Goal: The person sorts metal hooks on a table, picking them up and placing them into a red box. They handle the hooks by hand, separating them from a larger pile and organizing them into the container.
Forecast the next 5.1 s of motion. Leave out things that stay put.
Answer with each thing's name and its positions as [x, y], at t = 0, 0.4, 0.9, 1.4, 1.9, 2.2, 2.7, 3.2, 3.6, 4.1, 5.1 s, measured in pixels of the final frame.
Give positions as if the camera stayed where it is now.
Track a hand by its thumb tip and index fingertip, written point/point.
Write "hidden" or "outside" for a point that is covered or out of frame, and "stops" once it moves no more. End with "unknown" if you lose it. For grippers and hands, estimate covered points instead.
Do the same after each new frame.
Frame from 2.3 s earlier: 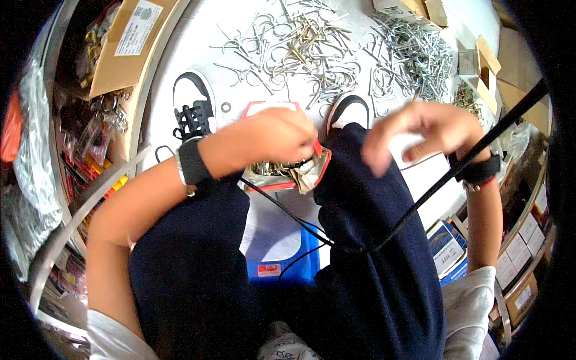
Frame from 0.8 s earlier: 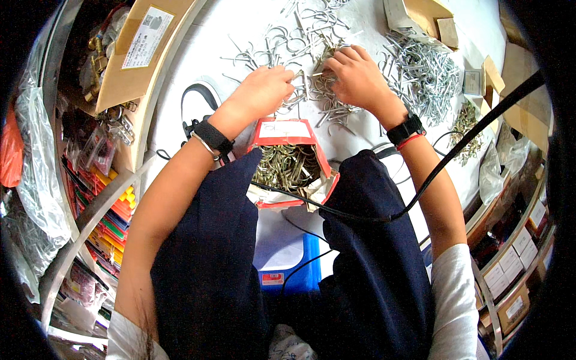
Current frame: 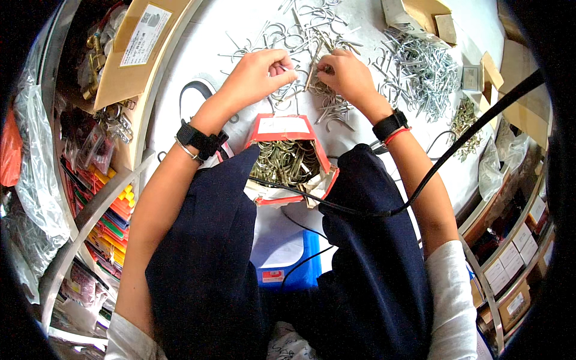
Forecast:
bunch of brass hooks: hidden hidden hidden [313, 55] [311, 55] [304, 59] [297, 78] [290, 47] [271, 33] [271, 56] [285, 75]
left hand: [297, 75]/[287, 71] [295, 55]/[289, 50] [277, 22]/[282, 23] [313, 60]/[312, 54] [312, 59]/[309, 50] [308, 60]/[305, 53] [299, 71]/[304, 71] [290, 45]/[300, 49] [268, 26]/[282, 28] [270, 47]/[279, 45] [299, 61]/[296, 76]
right hand: [324, 73]/[327, 70] [351, 58]/[347, 59] [353, 53]/[344, 54] [332, 55]/[321, 57] [331, 57]/[321, 58] [320, 63]/[314, 67] [308, 71]/[303, 68] [324, 45]/[333, 37] [329, 45]/[335, 42] [343, 45]/[345, 49] [305, 72]/[302, 66]

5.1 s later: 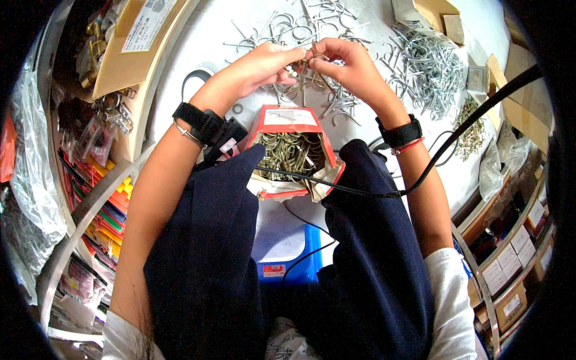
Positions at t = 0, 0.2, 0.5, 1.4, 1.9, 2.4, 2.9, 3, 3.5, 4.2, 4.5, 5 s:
bunch of brass hooks: [292, 67] [293, 65] [294, 65] [294, 51] [296, 51] [294, 55] [297, 60] [294, 56] [301, 64] [287, 54] [272, 50] [280, 51]
left hand: [306, 52]/[302, 68] [305, 50]/[305, 63] [303, 54]/[306, 59] [308, 50]/[306, 56] [311, 50]/[307, 52] [306, 54]/[303, 62] [301, 46]/[310, 51] [301, 47]/[307, 51] [312, 64]/[311, 71] [298, 49]/[298, 57] [283, 45]/[286, 50] [286, 44]/[292, 48]
right hand: [312, 63]/[310, 57] [312, 60]/[311, 52] [314, 54]/[312, 47] [334, 49]/[333, 49] [312, 66]/[313, 67] [334, 67]/[335, 64] [321, 68]/[322, 64] [322, 64]/[322, 66] [317, 56]/[312, 61] [329, 60]/[325, 65] [322, 56]/[322, 43] [319, 47]/[324, 45]

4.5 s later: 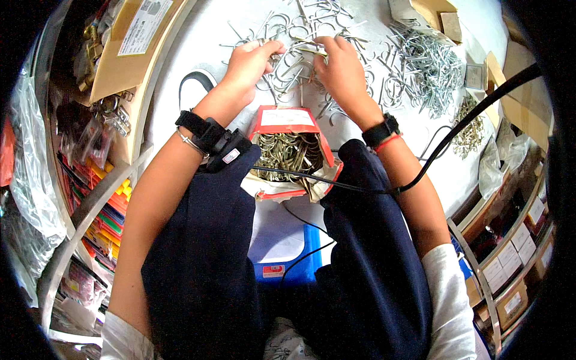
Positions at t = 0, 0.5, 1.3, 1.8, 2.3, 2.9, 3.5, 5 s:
bunch of brass hooks: [269, 50] [277, 52] [281, 49] [281, 42] [279, 41] [277, 48] [277, 53] [268, 60]
left hand: [280, 45]/[283, 50] [283, 44]/[289, 48] [273, 38]/[283, 40] [280, 35]/[284, 35] [273, 34]/[281, 34] [262, 33]/[279, 34] [261, 37]/[280, 42] [267, 48]/[278, 52]
right hand: [319, 56]/[319, 43] [316, 47]/[321, 44] [291, 55]/[294, 52] [287, 53]/[288, 47] [280, 63]/[280, 46] [275, 68]/[276, 45] [278, 75]/[278, 59] [317, 48]/[325, 49]

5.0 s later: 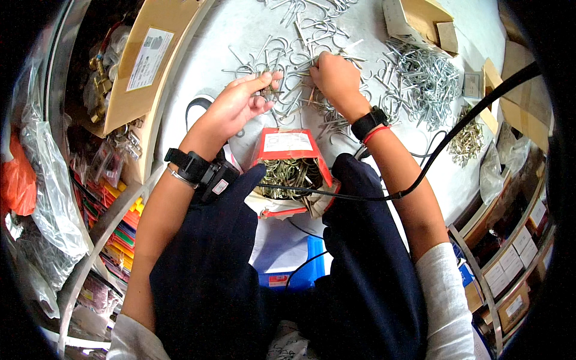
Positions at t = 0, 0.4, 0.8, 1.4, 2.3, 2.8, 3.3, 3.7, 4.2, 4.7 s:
bunch of brass hooks: [268, 86] [268, 85] [266, 81] [272, 90] [273, 89] [275, 89] [275, 90] [279, 98] [285, 96] [287, 96]
brass hook: hidden hidden hidden hidden hidden [342, 66] [309, 82] [291, 106] hidden hidden
left hand: [267, 75]/[278, 78] [266, 74]/[278, 79] [265, 75]/[276, 76] [273, 79]/[282, 84] [278, 83]/[283, 85] [281, 84]/[287, 85] [277, 77]/[286, 82] [283, 82]/[288, 88] [288, 81]/[293, 92] [288, 81]/[296, 93]
right hand: [315, 68]/[323, 69] [320, 68]/[324, 69] [331, 73]/[336, 73] [305, 102]/[307, 96] [374, 65]/[379, 65] [349, 69]/[353, 69] [308, 101]/[314, 96] [303, 111]/[311, 103] [344, 94]/[350, 96] [336, 94]/[341, 98]

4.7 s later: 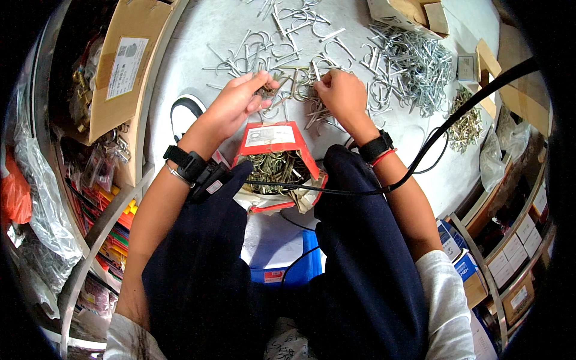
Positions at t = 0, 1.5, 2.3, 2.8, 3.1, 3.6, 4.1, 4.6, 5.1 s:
bunch of brass hooks: [266, 89] [267, 83] [275, 89] [268, 87] [259, 80] [262, 76] [263, 83] [225, 64] [226, 69]
left hand: [266, 73]/[276, 85] [268, 75]/[278, 82] [271, 74]/[280, 79] [264, 72]/[274, 79] [259, 68]/[270, 76] [266, 72]/[270, 74] [265, 77]/[267, 79] [225, 54]/[234, 59] [223, 59]/[234, 64]
right hand: [321, 83]/[327, 87] [325, 83]/[322, 78] [292, 83]/[300, 78] [281, 100]/[287, 90] [317, 71]/[320, 59] [279, 78]/[281, 83] [272, 69]/[272, 79] [268, 105]/[271, 100] [292, 81]/[298, 76]

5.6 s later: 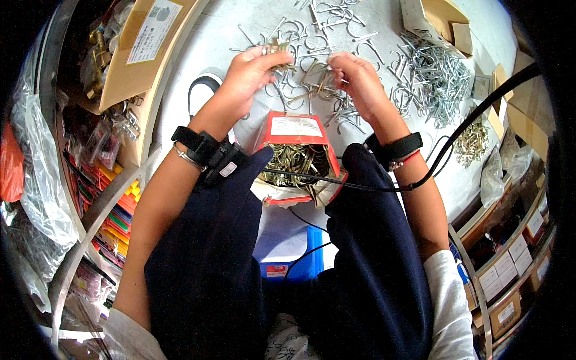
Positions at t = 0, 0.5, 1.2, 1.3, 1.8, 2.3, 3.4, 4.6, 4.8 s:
bunch of brass hooks: [279, 58] [284, 63] [273, 58] [277, 63] [308, 84] [312, 92] [284, 171] hidden hidden
brass hook: hidden hidden [310, 72] [324, 69] [315, 88] hidden hidden hidden hidden
left hand: [287, 53]/[290, 58] [285, 57]/[289, 62] [269, 42]/[282, 52] [276, 47]/[287, 56] [312, 71]/[316, 77] [317, 88]/[319, 90] [275, 179]/[272, 172] [282, 168]/[280, 158] [282, 169]/[281, 159]
right hand: [332, 61]/[327, 64] [299, 63]/[308, 67] [318, 82]/[321, 79] [324, 75]/[328, 73] [319, 96]/[323, 92] [326, 111]/[333, 99] [385, 101]/[382, 94] [324, 205]/[324, 200] [320, 215]/[320, 211]

